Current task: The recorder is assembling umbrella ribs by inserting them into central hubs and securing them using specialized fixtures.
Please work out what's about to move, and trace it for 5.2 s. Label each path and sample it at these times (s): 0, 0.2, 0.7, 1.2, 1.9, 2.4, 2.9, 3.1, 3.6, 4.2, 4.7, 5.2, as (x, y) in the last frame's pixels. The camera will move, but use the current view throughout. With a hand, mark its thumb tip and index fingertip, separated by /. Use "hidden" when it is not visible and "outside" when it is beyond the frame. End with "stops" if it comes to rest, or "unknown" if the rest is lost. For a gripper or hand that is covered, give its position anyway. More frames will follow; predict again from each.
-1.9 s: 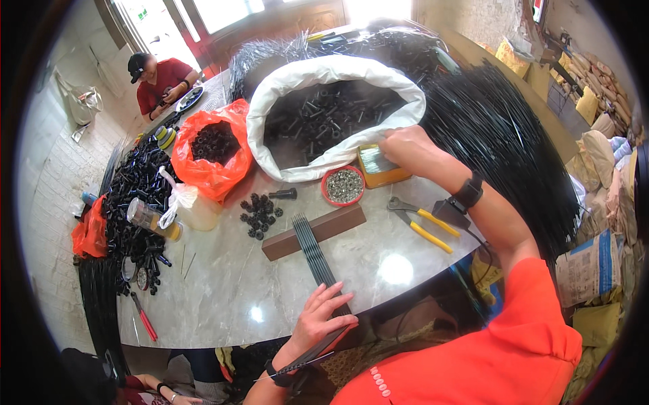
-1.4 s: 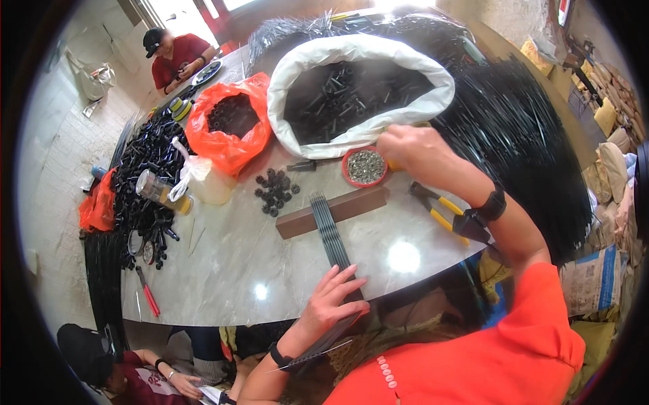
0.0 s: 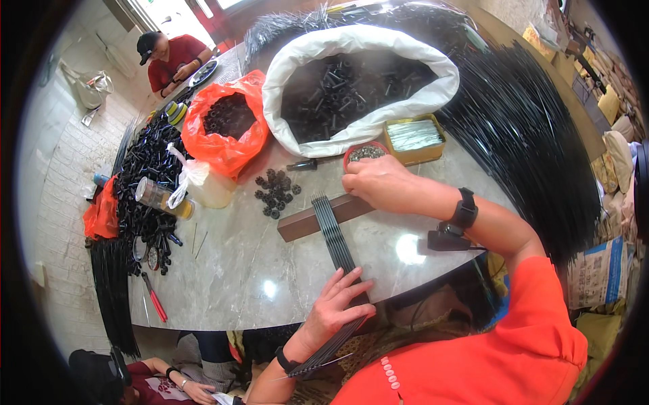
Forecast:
thin silver wire: (335, 196) (335, 197) (335, 196) (335, 198) (332, 197) (331, 197) (328, 197) (326, 198) hidden hidden hidden (321, 202)
right hand: (359, 191)/(358, 188) (359, 191)/(358, 189) (361, 192)/(357, 190) (358, 193)/(354, 189) (355, 194)/(348, 188) (353, 196)/(347, 190) (350, 194)/(344, 189) (347, 197)/(341, 192) (333, 201)/(329, 197) (421, 133)/(419, 129) (397, 142)/(393, 135) (359, 180)/(355, 180)

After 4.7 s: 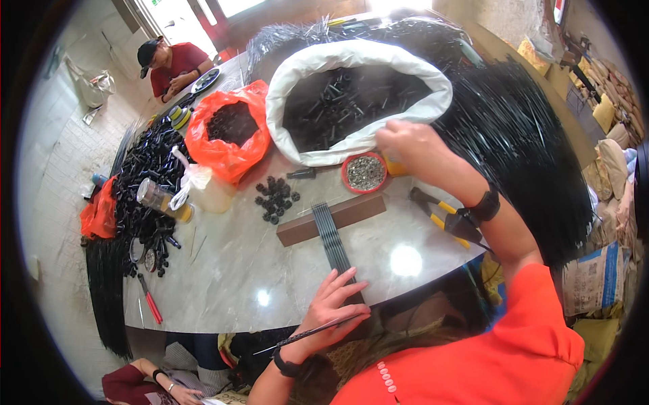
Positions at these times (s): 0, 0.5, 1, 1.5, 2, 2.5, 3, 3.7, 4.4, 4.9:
right hand: (392, 152)/(389, 146) (356, 189)/(352, 188) (357, 191)/(352, 189) (356, 191)/(352, 189) (353, 190)/(352, 189) (356, 192)/(353, 190) (354, 192)/(351, 191) (353, 194)/(348, 191) stops

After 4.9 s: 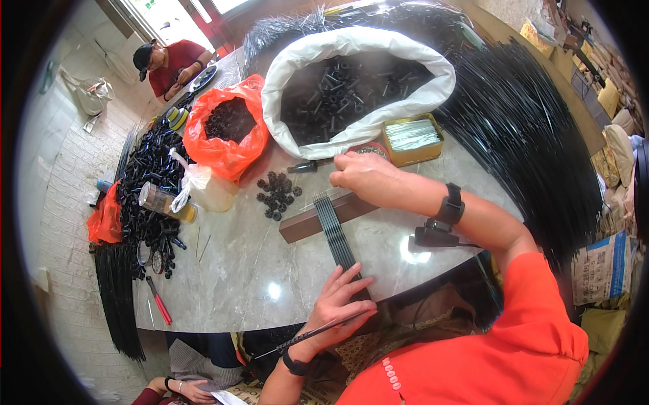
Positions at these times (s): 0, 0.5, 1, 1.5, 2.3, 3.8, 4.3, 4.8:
bundle of black umbrella ribs: hidden (346, 266) (347, 266) (348, 266) (348, 266) (371, 321) (382, 347) (477, 299)
right hand: (351, 186)/(345, 184) (349, 186)/(343, 183) (350, 185)/(342, 181) (350, 184)/(342, 182) (340, 185)/(330, 181) (414, 297)/(393, 304) (457, 348)/(455, 334) (553, 299)/(558, 291)

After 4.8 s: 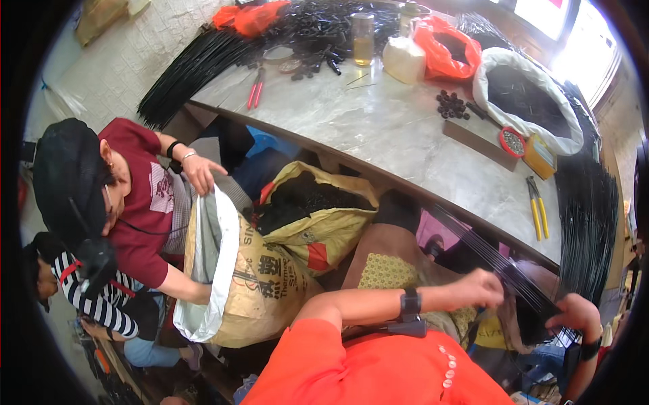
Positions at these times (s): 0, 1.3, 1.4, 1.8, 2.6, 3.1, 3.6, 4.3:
bundle of black umbrella ribs: (512, 278) (465, 238) (458, 227) (458, 215) (469, 239) (441, 243) (445, 250) (445, 253)
thin silver wire: hidden hidden hidden (459, 196) (480, 192) (462, 195) (460, 197) (456, 199)
thin silver wire: hidden hidden hidden (457, 195) (484, 194) hidden hidden hidden
left hand: (500, 300)/(501, 297) (448, 268)/(453, 270) (442, 261)/(449, 258) (443, 251)/(443, 259) (442, 235)/(458, 257) (442, 241)/(447, 257) (429, 207)/(430, 199) (450, 188)/(451, 188)
right hand: (549, 327)/(554, 325) (463, 236)/(455, 204) (459, 225)/(451, 193) (488, 225)/(502, 203) (507, 222)/(486, 194) (463, 227)/(451, 227) (452, 218)/(439, 219) (453, 220)/(438, 221)

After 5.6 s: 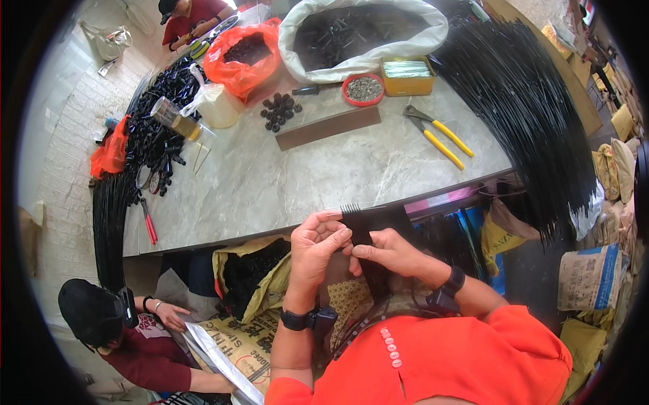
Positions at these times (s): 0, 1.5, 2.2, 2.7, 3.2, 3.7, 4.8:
bundle of black umbrella ribs: (376, 278) (379, 289) (377, 287) (378, 275) (378, 254) (376, 260) (371, 260)
left hand: (345, 230)/(340, 215) (350, 227)/(352, 227) (325, 215)/(328, 211) (336, 215)/(340, 215) (348, 203)/(352, 201) (268, 161)/(270, 158) (296, 75)/(298, 76)
right hand: (355, 248)/(345, 253) (354, 245)/(347, 252) (354, 245)/(345, 249) (359, 240)/(350, 242) (366, 228)/(357, 230) (363, 230)/(352, 235) (356, 233)/(346, 238)

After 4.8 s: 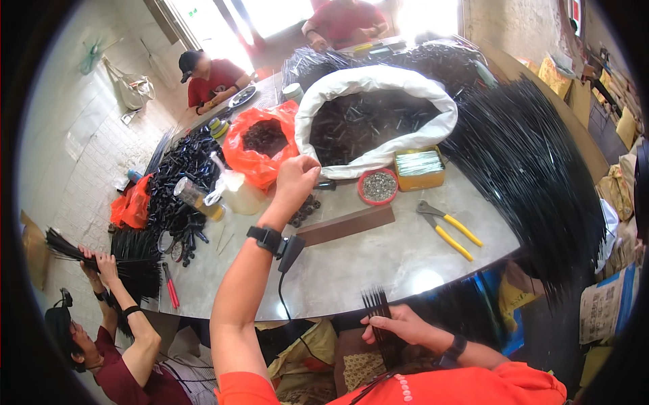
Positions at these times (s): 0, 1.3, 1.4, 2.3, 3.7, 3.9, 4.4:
bundle of black umbrella ribs: (386, 341) (382, 337) (389, 342) (391, 365) stops
left hand: (316, 169)/(317, 170) (343, 157)/(337, 155) (344, 169)/(336, 161) (334, 305)/(335, 286) (342, 306)/(347, 295) (344, 305)/(351, 296) (349, 307)/(356, 299)
right hand: (374, 319)/(364, 322) (369, 320)/(359, 323) (372, 317)/(363, 320) (377, 331)/(367, 334) stops

